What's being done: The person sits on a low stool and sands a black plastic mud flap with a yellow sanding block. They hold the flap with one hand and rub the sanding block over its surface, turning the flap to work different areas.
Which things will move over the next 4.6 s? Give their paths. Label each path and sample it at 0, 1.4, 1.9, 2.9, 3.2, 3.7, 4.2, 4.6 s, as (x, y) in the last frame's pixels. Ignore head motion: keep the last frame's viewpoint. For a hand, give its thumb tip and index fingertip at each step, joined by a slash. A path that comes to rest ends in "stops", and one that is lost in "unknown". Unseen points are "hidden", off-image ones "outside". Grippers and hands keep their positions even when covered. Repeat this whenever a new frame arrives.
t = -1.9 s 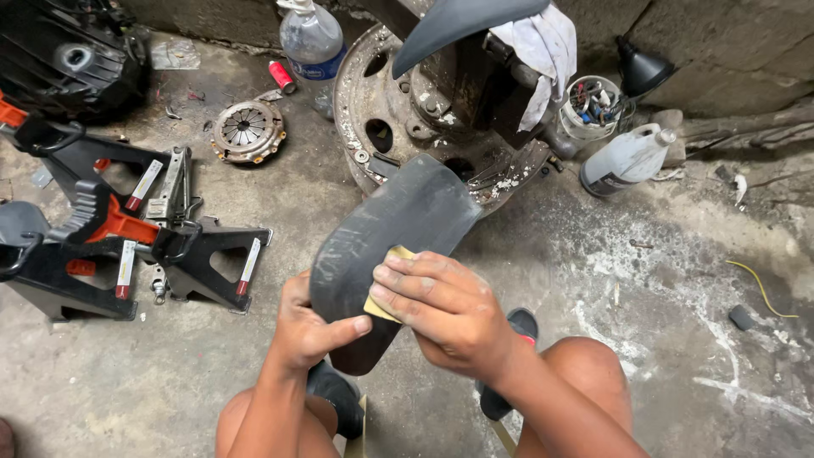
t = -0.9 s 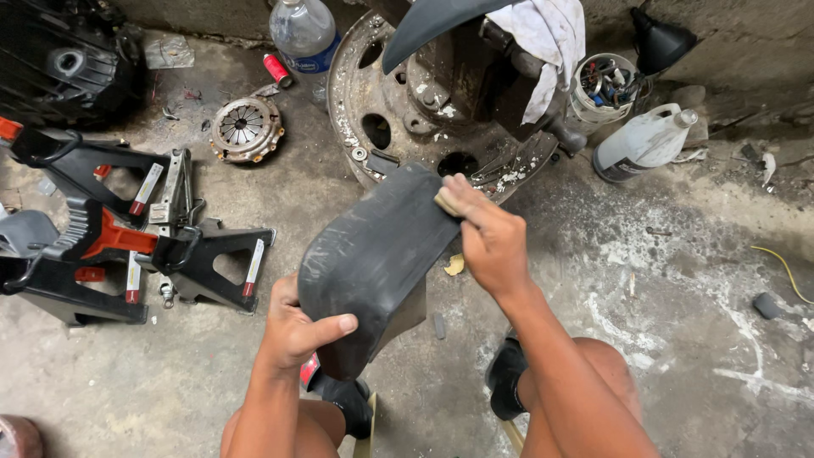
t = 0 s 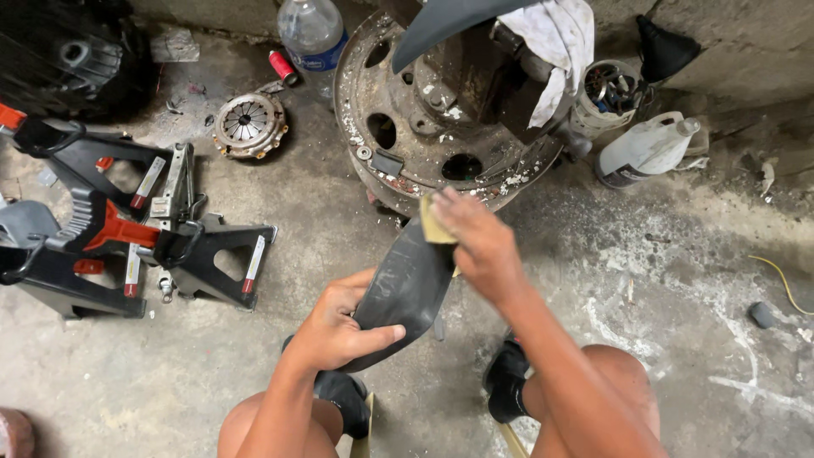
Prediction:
black plastic mud flap: (407, 286) (403, 303) (390, 288) (351, 268) (375, 286) (381, 298) (380, 301) (374, 297)
yellow sanding block: (438, 219) (414, 249) (426, 247) (456, 244) (442, 230) (419, 257) (402, 264) (392, 323)
left hand: (396, 333)/(403, 305) (410, 327)/(421, 296) (378, 241)/(395, 240) (282, 207)/(311, 214) (325, 207)/(352, 217) (341, 213)/(368, 219) (341, 214)/(366, 213) (330, 212)/(357, 217)
right hand: (462, 240)/(430, 206) (453, 266)/(414, 243) (455, 261)/(421, 239) (461, 249)/(448, 217) (447, 225)/(446, 209) (410, 267)/(411, 247) (400, 276)/(383, 249) (411, 332)/(372, 322)

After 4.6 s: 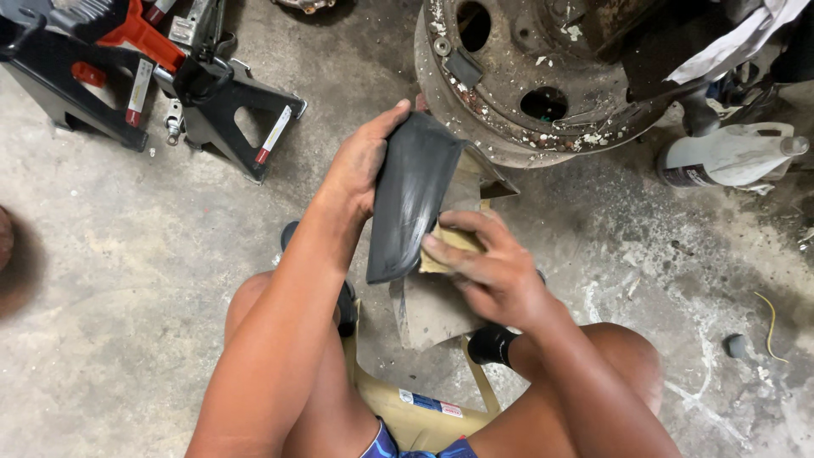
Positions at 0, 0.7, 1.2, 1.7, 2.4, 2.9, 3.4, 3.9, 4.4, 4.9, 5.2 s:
black plastic mud flap: (420, 214) (418, 215) (416, 226) (425, 231) (415, 206) (420, 212) (416, 208) (413, 215) (420, 211) (431, 215) (423, 226)
yellow sanding block: (446, 248) (424, 258) (447, 212) (478, 187) (412, 249) (408, 266) (426, 245) (450, 229) (473, 195) (487, 182) (459, 211)
left hand: (405, 101)/(431, 118) (408, 113)/(432, 127) (419, 120)/(443, 135) (423, 121)/(446, 137) (404, 110)/(427, 124) (416, 117)/(438, 125) (413, 116)/(433, 131) (423, 111)/(435, 152) (436, 112)/(442, 156) (455, 121)/(452, 166) (456, 122)/(452, 172)
right hand: (458, 263)/(432, 240) (446, 254)/(420, 235) (470, 226)/(443, 193) (491, 213)/(469, 172) (437, 272)/(408, 245) (434, 281)/(406, 260) (463, 260)/(421, 238) (469, 247)/(436, 232) (486, 218)/(456, 200) (500, 203)/(470, 183) (482, 227)/(442, 213)

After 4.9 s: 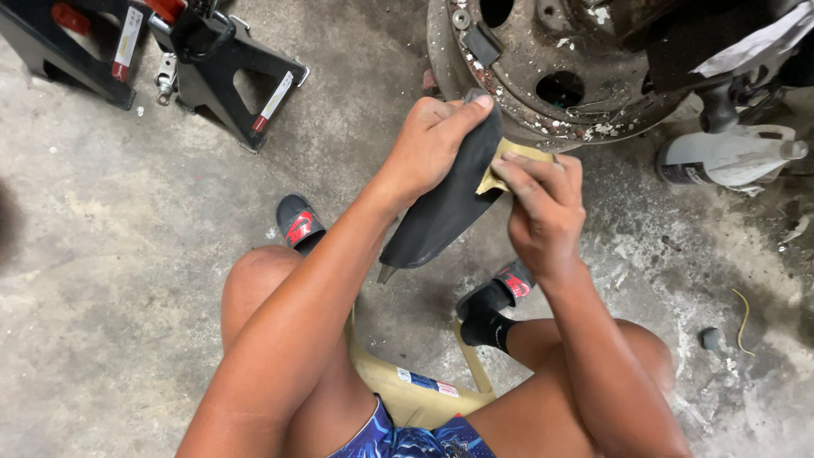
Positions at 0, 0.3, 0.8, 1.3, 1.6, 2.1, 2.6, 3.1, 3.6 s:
black plastic mud flap: (448, 197) (438, 208) (450, 210) (442, 211) (456, 202) (448, 198) (452, 196) (450, 217) (452, 196)
yellow sanding block: (507, 167) (476, 194) (494, 179) (491, 187) (422, 252) (430, 245) (430, 253) (489, 189) (464, 212)
left hand: (481, 101)/(473, 148) (482, 102)/(472, 154) (487, 103)/(481, 157) (480, 112)/(478, 159) (485, 110)/(476, 159) (459, 103)/(454, 147) (454, 95)/(449, 142) (473, 107)/(468, 148) (461, 92)/(456, 140)
right hand: (517, 188)/(491, 166) (496, 212)/(460, 195) (515, 196)/(482, 178) (512, 208)/(481, 188) (462, 274)/(429, 254) (461, 274)/(425, 254) (458, 266)/(427, 256) (487, 205)/(481, 176) (491, 232)/(460, 220)

